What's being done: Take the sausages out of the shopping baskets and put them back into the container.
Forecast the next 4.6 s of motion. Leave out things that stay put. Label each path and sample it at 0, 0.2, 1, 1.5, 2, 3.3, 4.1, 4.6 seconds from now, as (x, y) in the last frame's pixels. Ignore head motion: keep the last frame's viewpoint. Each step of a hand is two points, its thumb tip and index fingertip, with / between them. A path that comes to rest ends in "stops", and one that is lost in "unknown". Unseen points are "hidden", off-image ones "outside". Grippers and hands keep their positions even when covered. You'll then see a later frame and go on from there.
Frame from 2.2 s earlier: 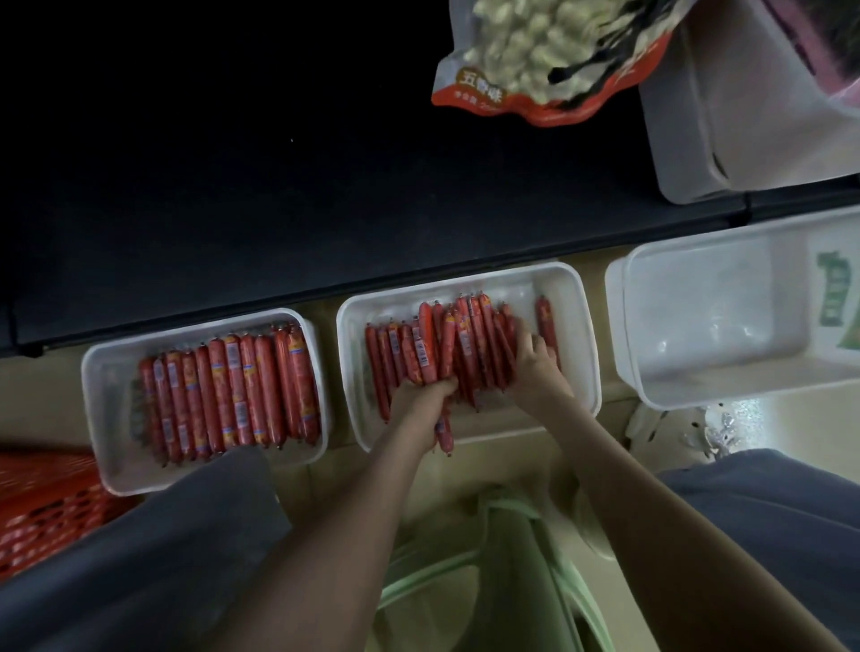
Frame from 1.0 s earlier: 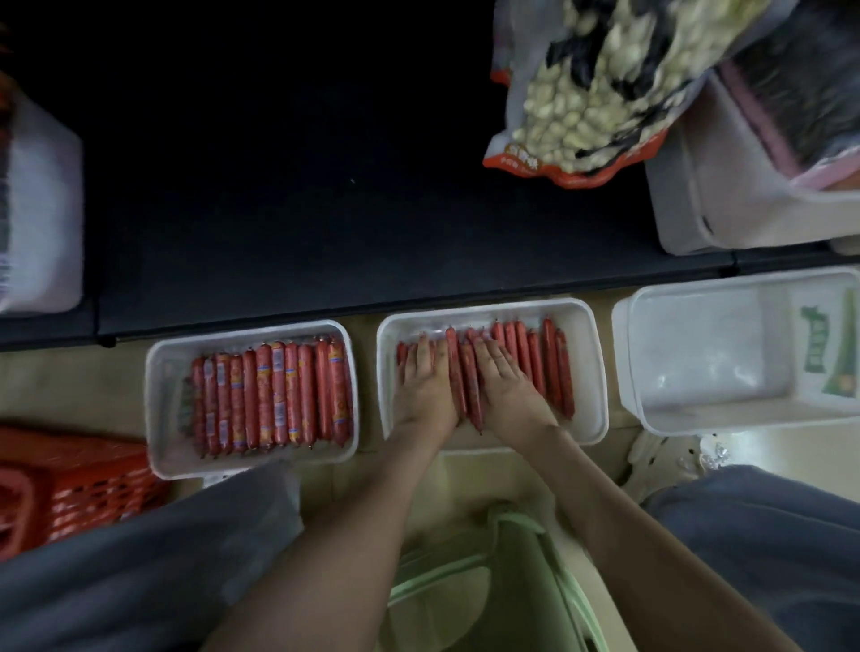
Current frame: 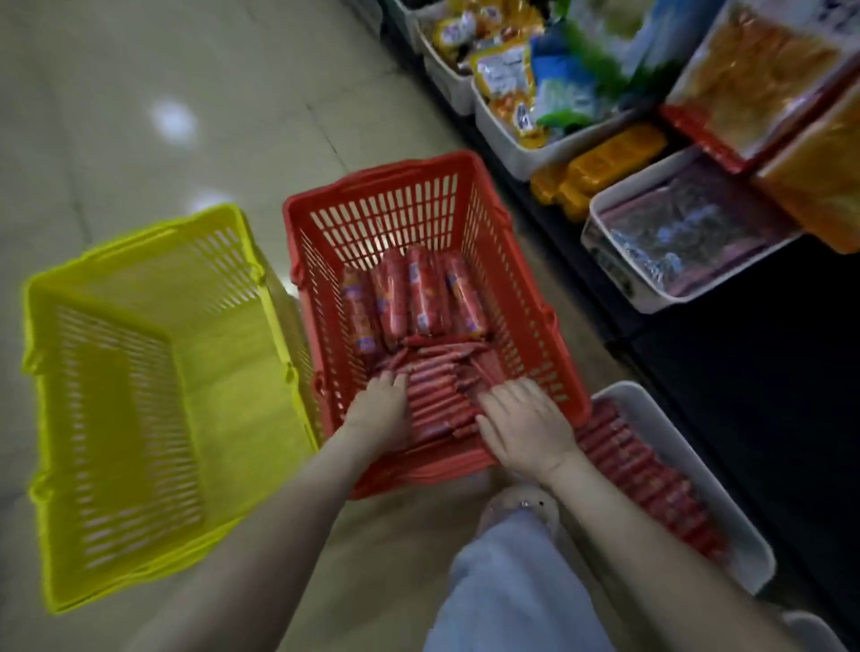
bunch of thin red sausages: (419, 397) (432, 404) (431, 336) hidden hidden outside outside outside
left hand: (413, 405)/(403, 371) (432, 446)/(431, 382) (438, 370)/(410, 347) unknown
right hand: (480, 408)/(489, 410) (484, 406)/(488, 406) (488, 387)/(489, 354) unknown

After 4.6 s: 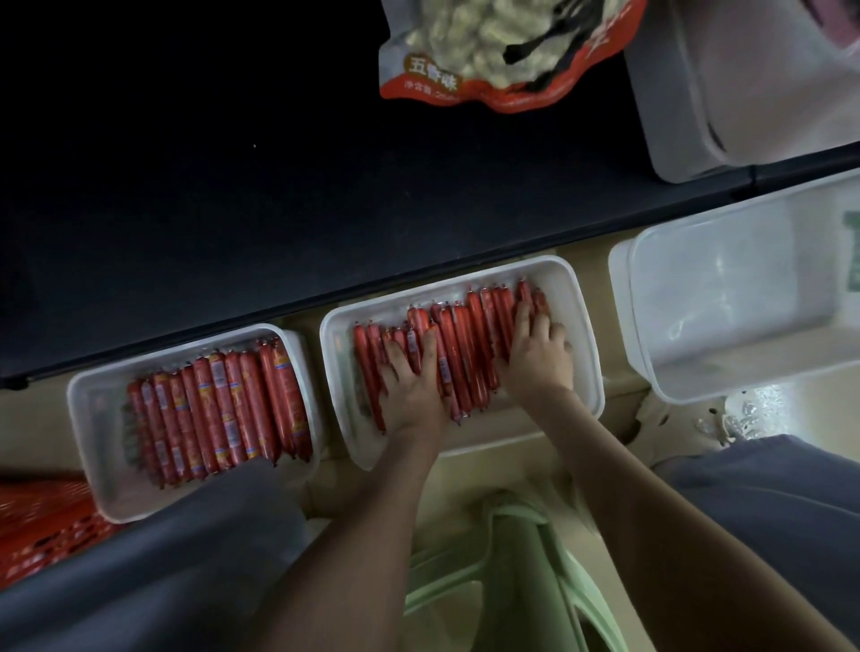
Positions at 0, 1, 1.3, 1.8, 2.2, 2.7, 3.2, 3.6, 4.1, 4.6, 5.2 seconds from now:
white plastic container: (462, 360) (464, 408) (467, 397) stops
bunch of thin red sausages: hidden hidden hidden hidden (28, 628) (28, 628) (54, 607) outside hidden hidden outside
left hand: (435, 387)/(423, 326) (450, 392)/(446, 339) (447, 399)/(452, 342) outside outside (101, 623)/(46, 597) (108, 601)/(79, 585) (9, 632)/outside unknown
right hand: (494, 348)/(528, 289) (494, 414)/(494, 352) (502, 397)/(509, 345) (80, 470)/(38, 421) outside outside outside outside unknown

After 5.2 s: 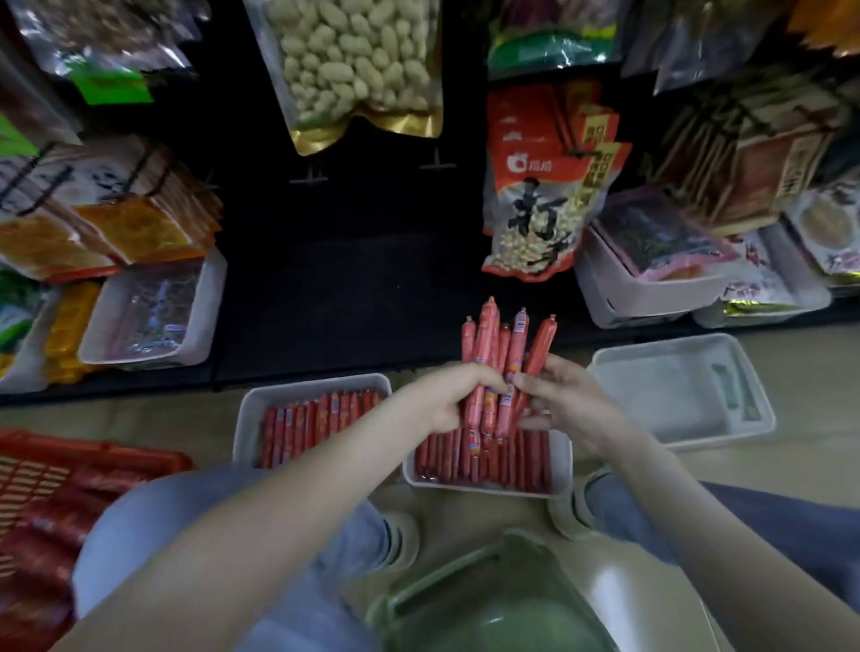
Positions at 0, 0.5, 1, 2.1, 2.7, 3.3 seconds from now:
bunch of thin red sausages: (497, 376) (426, 417) (420, 424) (431, 433) (445, 432) hidden
left hand: (505, 394)/(518, 386) (454, 421)/(442, 422) (439, 429)/(435, 422) (444, 438)/(441, 430) (429, 457)/(449, 418) (442, 400)/(436, 374)
right hand: (510, 378)/(505, 367) (505, 432)/(504, 424) (458, 441)/(463, 428) (511, 461)/(517, 433) (521, 479)/(506, 444) (462, 396)/(457, 368)

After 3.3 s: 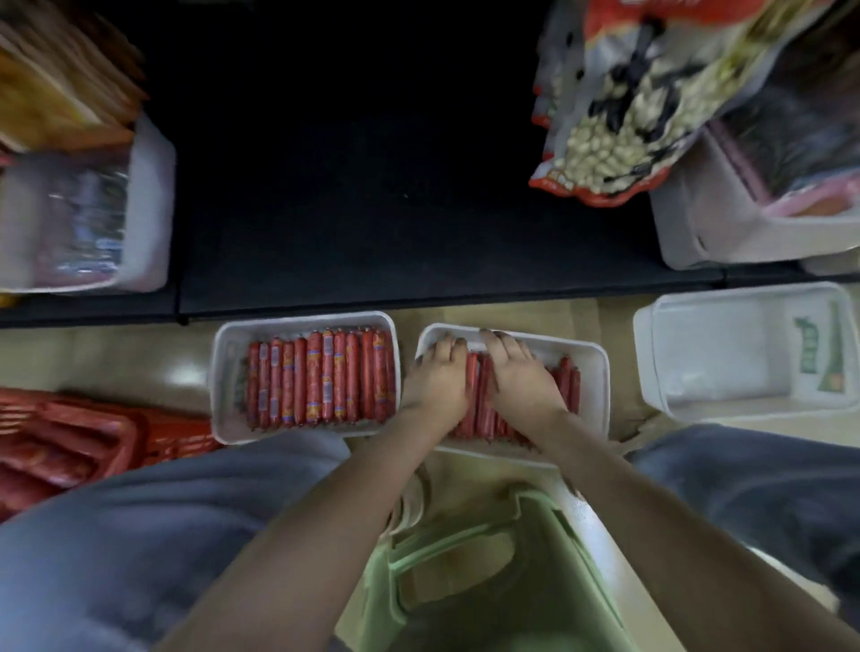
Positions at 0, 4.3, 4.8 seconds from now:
bunch of thin red sausages: hidden (46, 504) outside
left hand: (463, 367)/(457, 331) outside unknown
right hand: (489, 365)/(485, 325) (54, 513)/(81, 476) unknown

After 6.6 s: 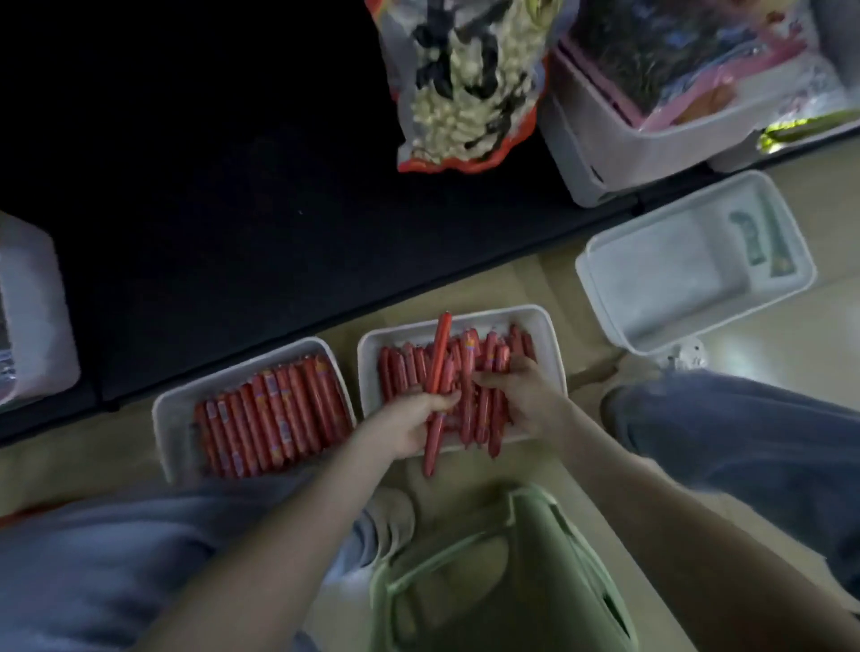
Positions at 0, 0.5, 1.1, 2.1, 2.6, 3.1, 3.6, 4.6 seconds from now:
bunch of thin red sausages: hidden hidden hidden hidden (102, 627) (102, 627) (138, 595) outside
left hand: (465, 401)/(468, 395) (440, 399)/(431, 378) (462, 395)/(438, 389) (365, 357)/(344, 321) outside (136, 640)/(101, 624) (178, 604)/(111, 583) outside
right hand: (472, 385)/(468, 371) (503, 399)/(492, 353) (518, 399)/(500, 356) (410, 349)/(386, 310) (5, 537)/outside (42, 614)/(57, 578) (51, 596)/(59, 569) outside

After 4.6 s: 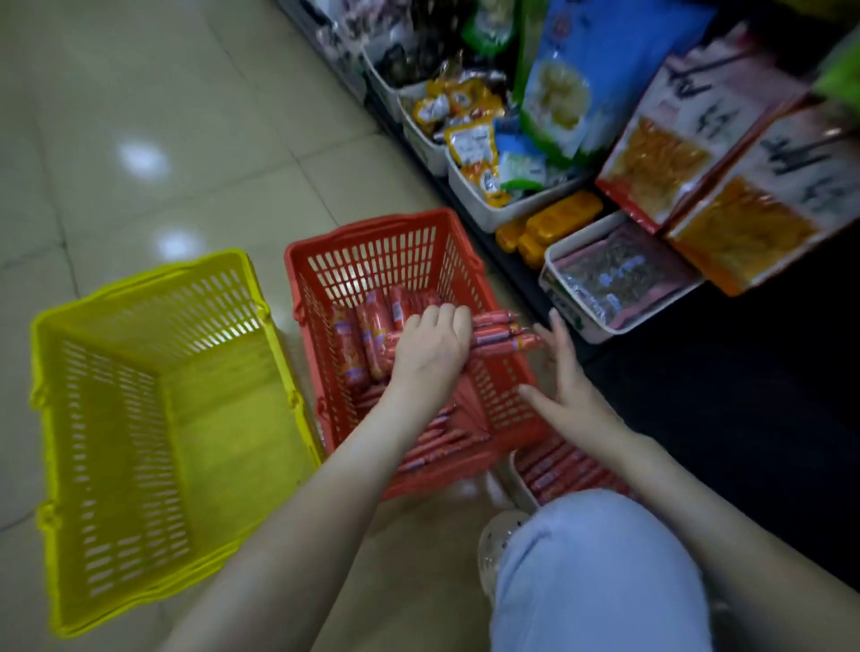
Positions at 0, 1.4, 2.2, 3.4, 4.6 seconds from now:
bunch of thin red sausages: (470, 336) outside outside outside hidden
left hand: (452, 337)/(456, 328) outside outside outside (487, 362)/(486, 344)
right hand: (518, 386)/(544, 313) outside outside outside (601, 408)/(598, 365)

